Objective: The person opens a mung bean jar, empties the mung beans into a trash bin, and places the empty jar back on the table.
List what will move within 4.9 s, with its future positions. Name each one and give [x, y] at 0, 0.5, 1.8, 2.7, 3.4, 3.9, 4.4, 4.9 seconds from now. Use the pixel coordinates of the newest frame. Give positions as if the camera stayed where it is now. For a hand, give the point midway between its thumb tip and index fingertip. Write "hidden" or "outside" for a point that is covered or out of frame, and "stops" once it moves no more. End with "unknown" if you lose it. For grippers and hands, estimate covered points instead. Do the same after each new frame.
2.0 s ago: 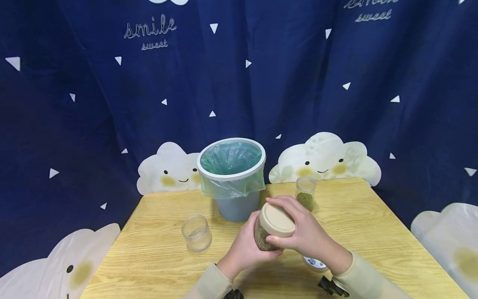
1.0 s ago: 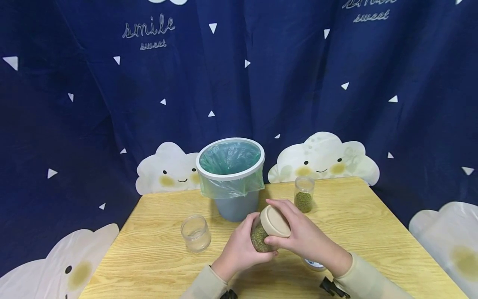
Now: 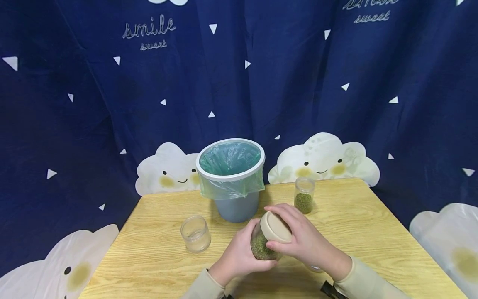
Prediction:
beige jar lid: [276, 228] [276, 232] [276, 229] [278, 234] [280, 238] [281, 240] [277, 232] [275, 229]
right hand: [267, 225] [266, 231] [273, 223] [275, 230] [281, 237] [286, 243] [280, 237] [277, 225]

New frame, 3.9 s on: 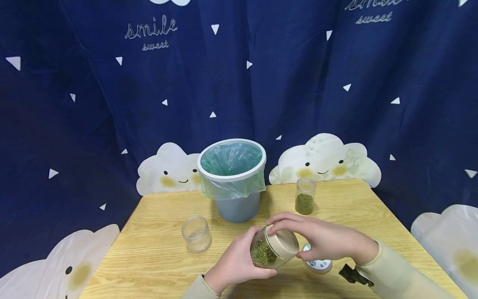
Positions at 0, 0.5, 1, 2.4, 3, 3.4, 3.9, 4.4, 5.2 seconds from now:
clear plastic mung bean jar: [270, 248] [267, 243] [265, 239] [269, 249] [268, 247] [268, 249] [269, 249] [267, 246] [259, 235]
beige jar lid: [283, 241] [278, 232] [277, 229] [282, 240] [282, 237] [284, 241] [286, 241] [293, 232] [318, 232]
left hand: [274, 250] [271, 244] [270, 243] [273, 250] [272, 250] [273, 253] [274, 253] [271, 249] [262, 238]
right hand: [288, 243] [281, 238] [279, 226] [282, 244] [277, 235] [280, 239] [284, 241] [291, 232] [313, 231]

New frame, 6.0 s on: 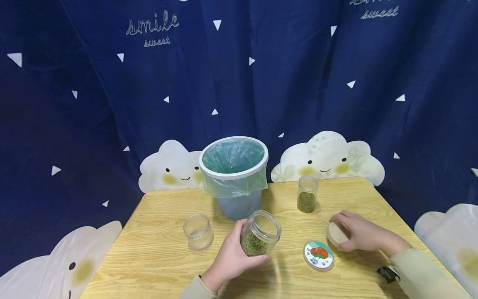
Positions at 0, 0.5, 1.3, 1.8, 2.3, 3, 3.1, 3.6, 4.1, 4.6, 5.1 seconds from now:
beige jar lid: [338, 234] [340, 239] [342, 240] stops
right hand: [334, 233] [336, 239] [338, 241] [334, 226] [325, 202] [310, 178] [307, 175] [292, 164] [274, 164] [266, 164] [263, 165]

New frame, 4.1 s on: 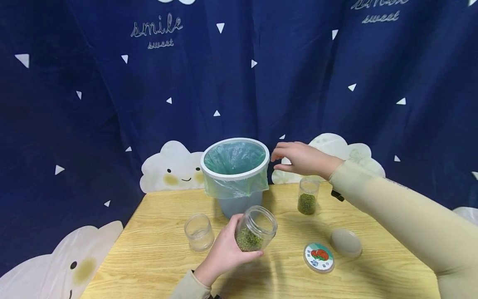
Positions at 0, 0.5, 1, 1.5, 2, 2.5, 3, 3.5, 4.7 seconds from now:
clear plastic mung bean jar: [255, 230] [254, 230] [254, 231] [254, 231] [254, 232] [252, 227] [247, 222] [236, 208] [209, 170]
right hand: [275, 166] [267, 165] [264, 167] stops

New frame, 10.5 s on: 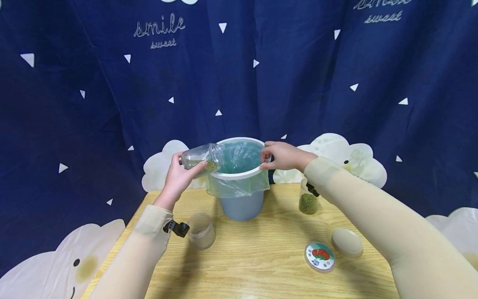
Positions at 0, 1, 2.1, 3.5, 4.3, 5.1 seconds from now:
clear plastic mung bean jar: [202, 159] [205, 158] [208, 156] [210, 155] [213, 154] [214, 153]
left hand: [198, 158] [198, 157] [201, 152] [206, 149] [211, 147] [212, 144]

